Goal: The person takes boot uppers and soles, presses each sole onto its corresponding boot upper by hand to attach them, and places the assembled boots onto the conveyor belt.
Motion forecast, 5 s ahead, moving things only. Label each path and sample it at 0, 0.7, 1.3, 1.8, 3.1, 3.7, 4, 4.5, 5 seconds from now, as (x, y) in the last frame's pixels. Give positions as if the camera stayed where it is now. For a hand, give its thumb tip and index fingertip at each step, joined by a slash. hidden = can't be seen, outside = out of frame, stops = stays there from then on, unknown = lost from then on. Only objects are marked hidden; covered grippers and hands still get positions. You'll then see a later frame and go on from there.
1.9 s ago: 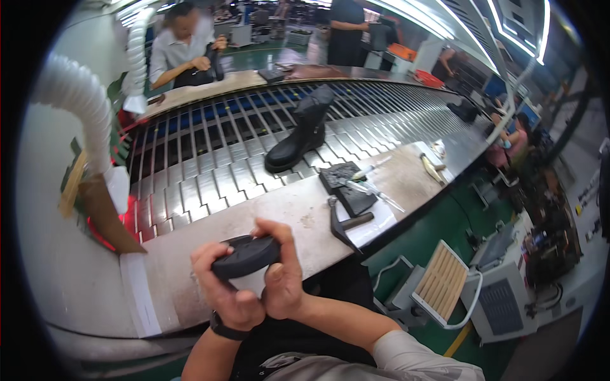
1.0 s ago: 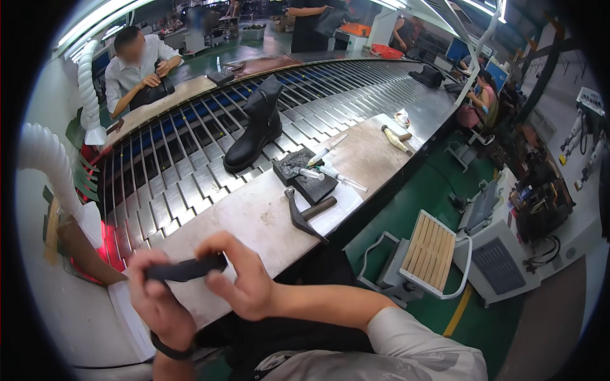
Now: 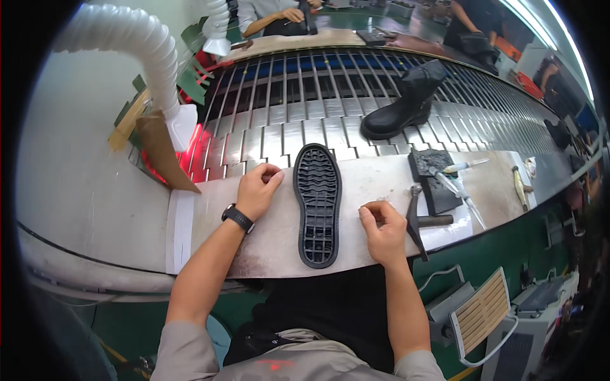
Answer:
black rubber sole: (317, 205) (317, 205) (317, 205) (317, 205) (317, 205) (317, 205) (317, 205) (317, 205) (310, 247)
tall black zippered boot upper: hidden hidden (193, 107) (206, 83) (378, 328) (355, 341) (355, 344) (373, 334) (381, 314)
left hand: (281, 174)/(278, 174) (245, 123)/(236, 117) (197, 112)/(183, 104) (197, 104)/(188, 88) (342, 284)/(335, 254) (356, 343)/(356, 285) (356, 360)/(351, 288) (377, 303)/(382, 260) (302, 177)/(309, 170)
right hand: (362, 210)/(365, 210) (359, 221)/(361, 218) (356, 231)/(359, 220) (348, 230)/(351, 221) (373, 351)/(393, 319) (358, 322)/(343, 310) (358, 320)/(342, 312) (369, 321)/(351, 316) (368, 323)/(355, 315)

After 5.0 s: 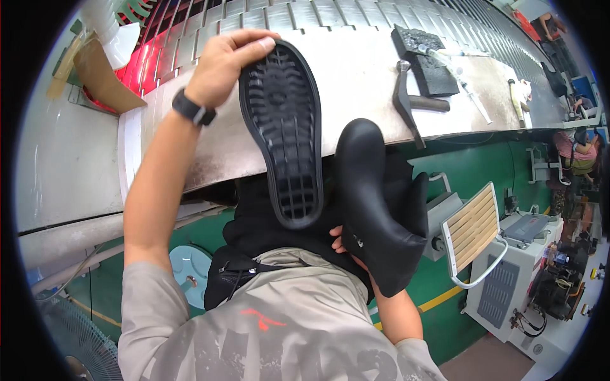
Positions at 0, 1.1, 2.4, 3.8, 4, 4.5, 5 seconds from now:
black rubber sole: (284, 131) (287, 213) (286, 171) (290, 168) stops
tall black zippered boot upper: (374, 214) (381, 218) (326, 252) (329, 246) stops
left hand: (267, 44)/(277, 40) (246, 139)/(294, 138) (258, 287)/(312, 125) (275, 256)/(311, 124) (278, 258)/(315, 127) (280, 246)/(315, 124) (279, 244)/(313, 125)
right hand: (360, 224)/(344, 216) (361, 219)/(350, 205) (342, 218)/(309, 232) (323, 211)/(297, 223) (326, 209)/(300, 221) (323, 208)/(299, 219) (319, 209)/(298, 220)

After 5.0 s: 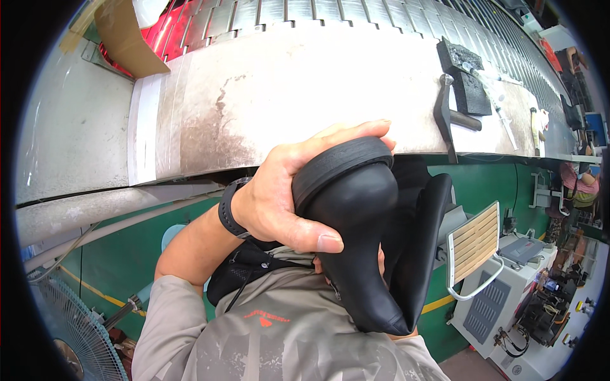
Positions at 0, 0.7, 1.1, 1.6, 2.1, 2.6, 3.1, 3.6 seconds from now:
black rubber sole: (336, 162) (345, 158) (350, 151) (355, 146) (354, 171) (364, 174) (363, 176) (368, 180)
tall black zippered boot upper: (360, 246) (367, 247) (364, 245) (362, 239) (389, 228) (395, 230) stops
left hand: (334, 250)/(373, 126) (356, 213)/(369, 139) (347, 176)/(356, 132) (341, 168)/(357, 125) (366, 185)/(376, 116) (351, 200)/(357, 141) (350, 197)/(357, 145) (358, 203)/(366, 155)
right hand: (342, 208)/(318, 216) (346, 217)/(324, 227) (344, 227)/(324, 237) (347, 221)/(330, 218) (366, 243)/(341, 245) (368, 236)/(336, 254) (367, 235)/(333, 258) (364, 240)/(335, 258)

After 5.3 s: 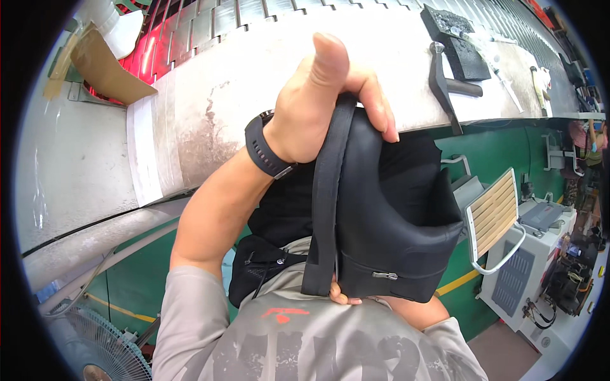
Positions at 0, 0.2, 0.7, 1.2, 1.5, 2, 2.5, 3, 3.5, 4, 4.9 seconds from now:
black rubber sole: (325, 190) (315, 200) (312, 207) (330, 198) (334, 203) (463, 19) (417, 11) (420, 3) outside outside (382, 0)
tall black zippered boot upper: (372, 224) (363, 227) (362, 221) (373, 218) (375, 221) (390, 18) (361, 11) (355, 2) (343, 5) (326, 19) (347, 14)
left hand: (304, 28)/(381, 131) (362, 67)/(367, 126) (349, 62)/(371, 117) (349, 47)/(393, 87) (336, 48)/(388, 74) (404, 86)/outside (362, 61)/outside (359, 65)/outside (360, 57)/outside (337, 40)/outside (357, 46)/outside
right hand: (387, 208)/(349, 191) (377, 216)/(339, 198) (358, 239)/(324, 221) (351, 254)/(321, 238) (362, 247)/(331, 226) (362, 98)/(400, 68) (412, 42)/(449, 5) outside outside (346, 27)/outside outside/(395, 3)

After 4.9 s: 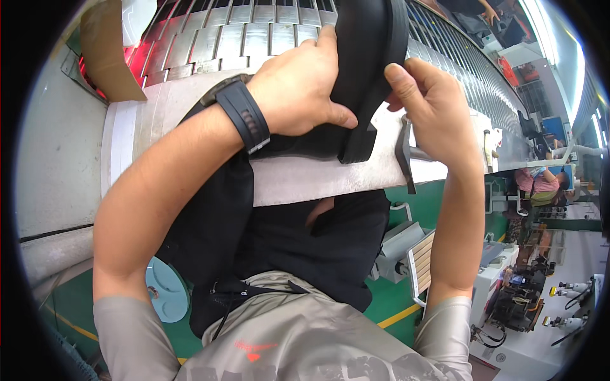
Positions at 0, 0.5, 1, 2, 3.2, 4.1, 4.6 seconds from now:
black rubber sole: (383, 81) (386, 82) (396, 81) (412, 90) (417, 130) (378, 98) (388, 113)
tall black zippered boot upper: (351, 86) (354, 83) (361, 79) (373, 79) (370, 117) (281, 100) (328, 92)
left hand: (348, 113)/(323, 33) (341, 120)/(324, 35) (343, 127)/(331, 35) (345, 137)/(339, 36) (335, 167)/(352, 57) (289, 165)/(279, 54) (391, 66)/(333, 6)
right hand: (384, 67)/(393, 86) (387, 62)/(412, 98) (414, 38)/(398, 74) (425, 13)/(417, 63) outside (351, 92)/(333, 103) (462, 34)/(412, 6)

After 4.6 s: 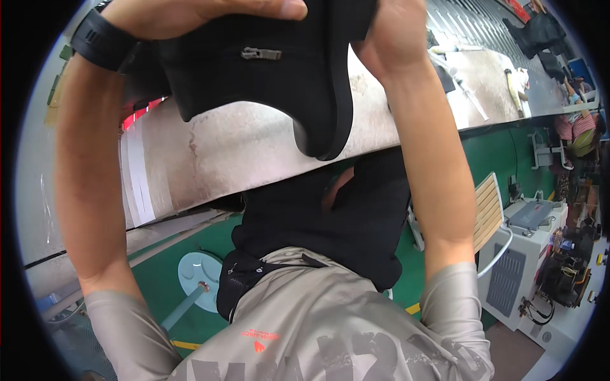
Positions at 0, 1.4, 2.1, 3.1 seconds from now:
black rubber sole: (341, 67) (337, 75) (324, 66) (327, 48)
tall black zippered boot upper: (267, 69) (275, 77) (252, 76) (253, 66)
left hand: (304, 20)/outside (297, 48)/(253, 2) (299, 33)/outside (295, 23)/(241, 9)

